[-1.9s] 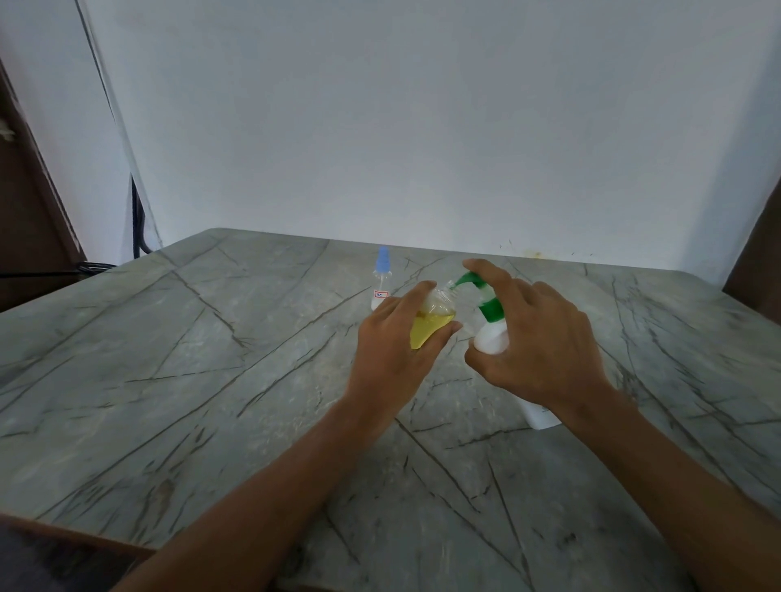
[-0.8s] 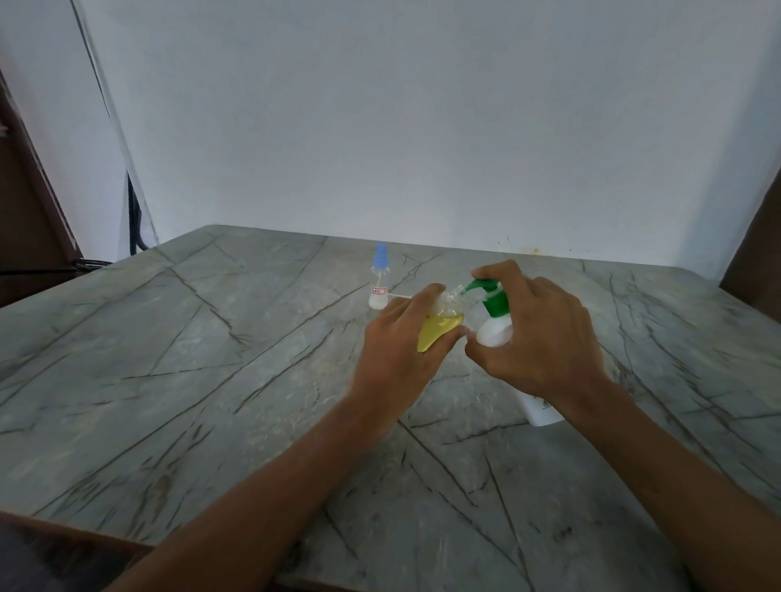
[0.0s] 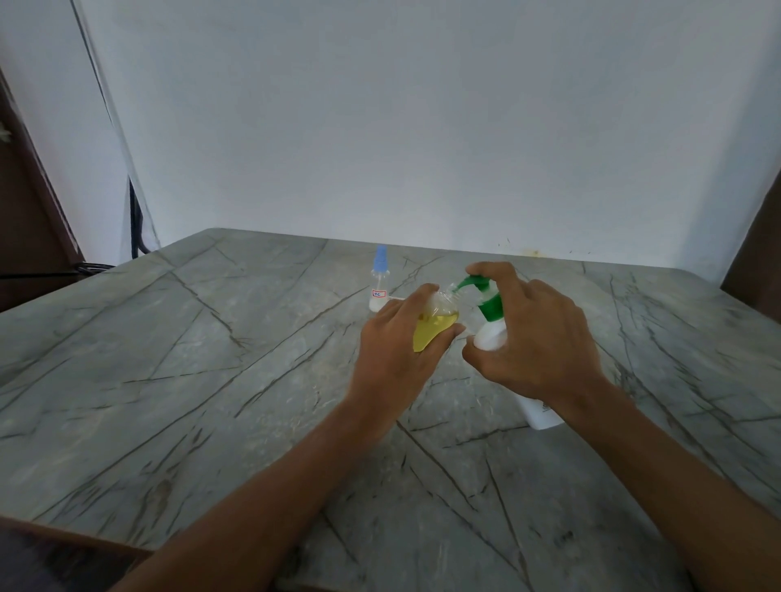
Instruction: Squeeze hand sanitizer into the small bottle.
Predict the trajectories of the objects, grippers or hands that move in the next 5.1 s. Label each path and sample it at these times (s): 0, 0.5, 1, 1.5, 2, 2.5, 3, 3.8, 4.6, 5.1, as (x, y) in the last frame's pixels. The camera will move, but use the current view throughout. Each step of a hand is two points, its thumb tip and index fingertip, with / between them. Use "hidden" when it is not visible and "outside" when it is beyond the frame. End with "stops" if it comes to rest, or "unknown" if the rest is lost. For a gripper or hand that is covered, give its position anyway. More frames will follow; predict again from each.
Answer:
right hand: (461, 350)/(476, 274) (458, 345)/(476, 263) (463, 351)/(477, 265) (463, 346)/(484, 278) (461, 343)/(478, 263) (459, 340)/(483, 278) (460, 345)/(477, 251) (463, 349)/(481, 279) (462, 346)/(477, 269) (461, 345)/(477, 264)

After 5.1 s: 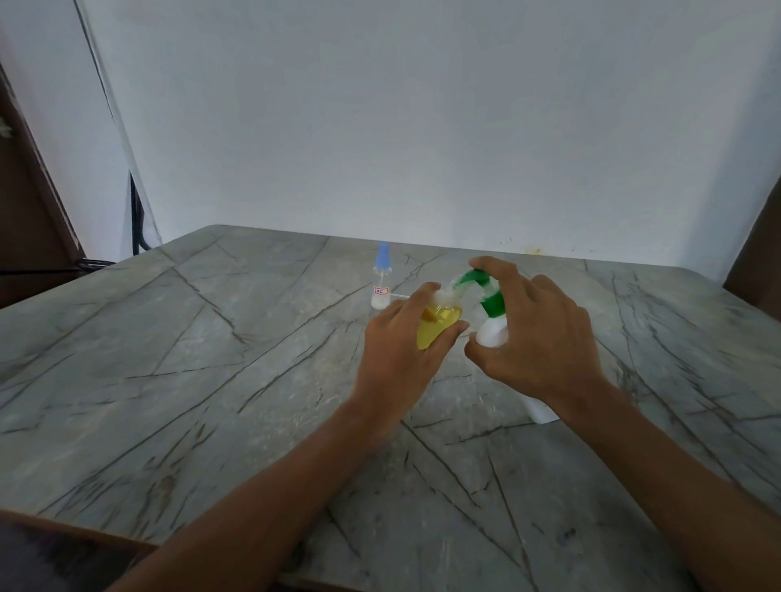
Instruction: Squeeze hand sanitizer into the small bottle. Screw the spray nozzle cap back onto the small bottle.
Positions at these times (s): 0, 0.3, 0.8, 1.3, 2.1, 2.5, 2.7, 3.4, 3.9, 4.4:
white Dettol pump bottle: (510, 352) (511, 351) (514, 352) (511, 352) (511, 352) (512, 352) (515, 352) (521, 352) (533, 349) (545, 354)
left hand: (468, 320)/(439, 280) (467, 318)/(437, 277) (475, 328)/(446, 285) (467, 318)/(440, 278) (471, 320)/(441, 280) (472, 323)/(443, 283) (476, 329)/(446, 288) (480, 321)/(449, 284) (459, 306)/(431, 280) (448, 304)/(422, 283)
right hand: (463, 341)/(481, 261) (463, 342)/(477, 260) (461, 339)/(484, 276) (464, 342)/(480, 257) (462, 337)/(483, 251) (458, 335)/(483, 267) (453, 333)/(483, 274) (465, 332)/(497, 250) (477, 315)/(551, 239) (495, 347)/(587, 254)

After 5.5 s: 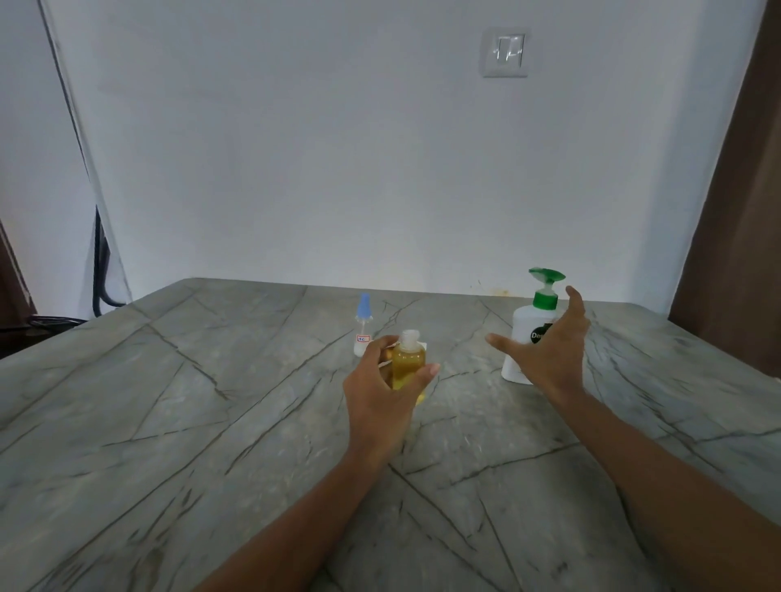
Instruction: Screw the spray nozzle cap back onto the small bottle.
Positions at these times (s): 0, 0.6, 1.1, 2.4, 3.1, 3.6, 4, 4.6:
white spray nozzle cap: hidden (417, 347) (427, 329) (428, 317) (398, 339) (390, 338) stops
left hand: (438, 363)/(404, 335) (430, 360)/(412, 356) (429, 356)/(414, 354) stops
right hand: (489, 334)/(566, 289) (417, 355)/(417, 326) (425, 335)/(423, 333) (436, 320)/(432, 297) (407, 335)/(414, 326) (415, 338)/(398, 332) (400, 347)/(393, 321) (418, 346)/(399, 336)

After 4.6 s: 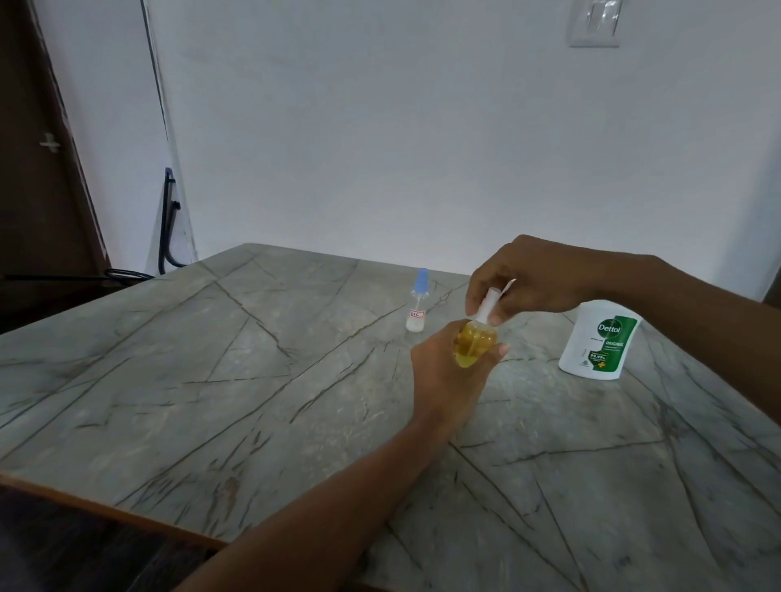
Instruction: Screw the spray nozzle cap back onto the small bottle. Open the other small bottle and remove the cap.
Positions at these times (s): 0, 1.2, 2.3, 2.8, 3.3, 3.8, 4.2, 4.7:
small bottle of yellow liquid: (472, 343) (474, 343) (471, 338) (463, 339) (494, 333) (498, 323) (500, 323) (508, 324)
white spray nozzle cap: (487, 305) (488, 307) (484, 294) (474, 299) (503, 293) (505, 289) (507, 290) (516, 288)
left hand: (509, 341)/(481, 327) (509, 340)/(481, 322) (502, 327)/(477, 311) (494, 336)/(474, 321) (483, 339)/(458, 315) (474, 338)/(465, 317) (466, 335)/(460, 319) (423, 295)/(401, 281)
right hand: (485, 322)/(466, 311) (476, 314)/(467, 299) (461, 303)/(510, 302) (462, 343)/(480, 321) (483, 324)/(504, 314) (488, 317)/(508, 319) (488, 325)/(518, 302) (498, 347)/(511, 311)

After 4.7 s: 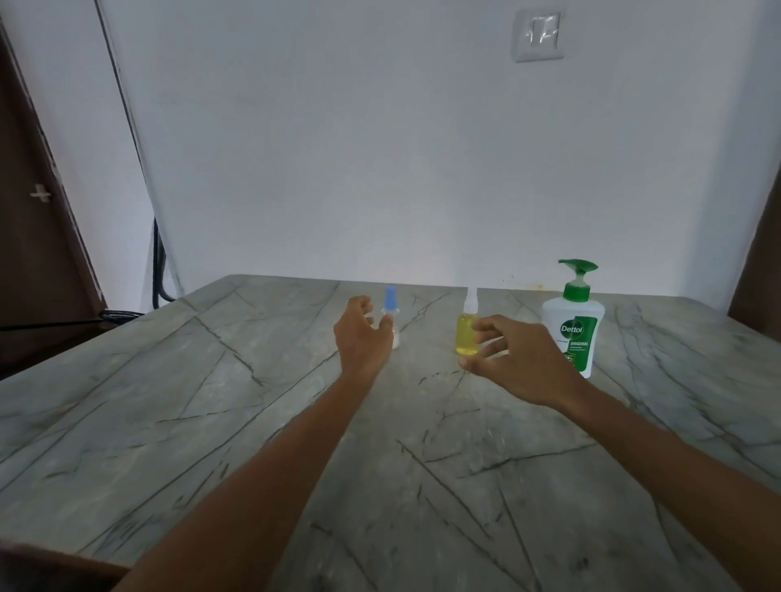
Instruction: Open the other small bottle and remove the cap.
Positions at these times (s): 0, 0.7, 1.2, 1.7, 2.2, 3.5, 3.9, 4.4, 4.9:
small clear bottle with red label: (392, 328) (405, 318) (467, 317) (490, 306) (478, 317) (442, 340) (391, 339) (405, 339) (408, 340)
blue spray nozzle cap: (390, 298) (408, 287) (478, 278) (503, 263) (490, 273) (491, 255) (502, 306) (482, 361) (478, 368)
left hand: (389, 312)/(369, 300) (416, 309)/(400, 305) (487, 310)/(468, 307) (512, 294)/(498, 306) (499, 306)/(483, 314) (465, 335)/(452, 323) (407, 333)/(398, 322) (420, 336)/(411, 328) (425, 340)/(414, 330)
right hand: (460, 358)/(472, 320) (461, 320)/(469, 298) (459, 277)/(493, 283) (515, 268)/(481, 275) (475, 275)/(482, 269) (489, 263)/(482, 258) (493, 310)/(490, 302) (485, 349)/(485, 365) (484, 356)/(485, 371)

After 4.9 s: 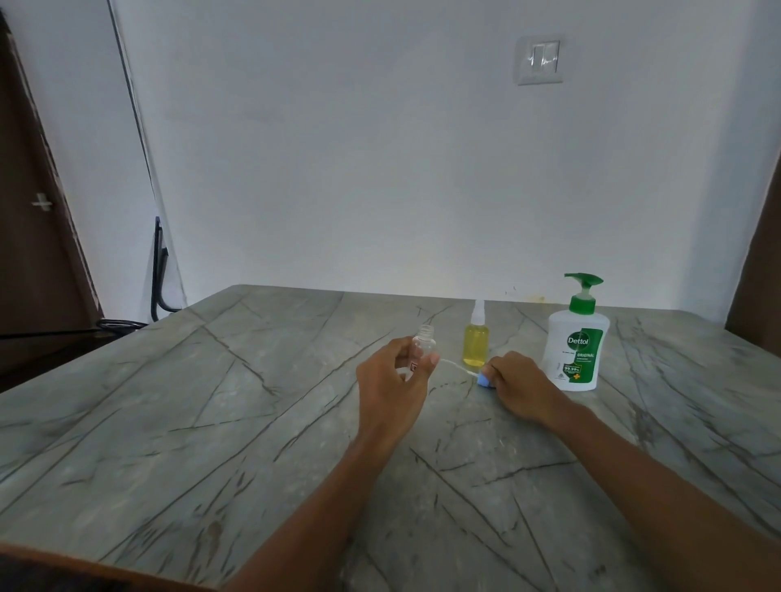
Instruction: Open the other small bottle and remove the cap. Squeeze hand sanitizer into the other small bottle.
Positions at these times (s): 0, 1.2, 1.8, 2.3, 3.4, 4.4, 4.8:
white Dettol pump bottle: (574, 343) (574, 343) (574, 343) (574, 343) (567, 343) (545, 387) (533, 388)
small clear bottle with red label: (421, 352) (426, 353) (431, 355) (442, 360) (452, 361) (451, 372) (450, 369)
left hand: (438, 351)/(426, 342) (440, 352)/(426, 341) (447, 354)/(428, 344) (457, 362)/(441, 351) (466, 364)/(447, 348) (475, 369)/(456, 345) (475, 367)/(455, 342)
right hand: (491, 368)/(492, 383) (499, 357)/(492, 351) (573, 314)/(619, 281) (580, 279)/(582, 267) (543, 335)/(578, 273) (509, 391)/(502, 310) (494, 394)/(487, 312)

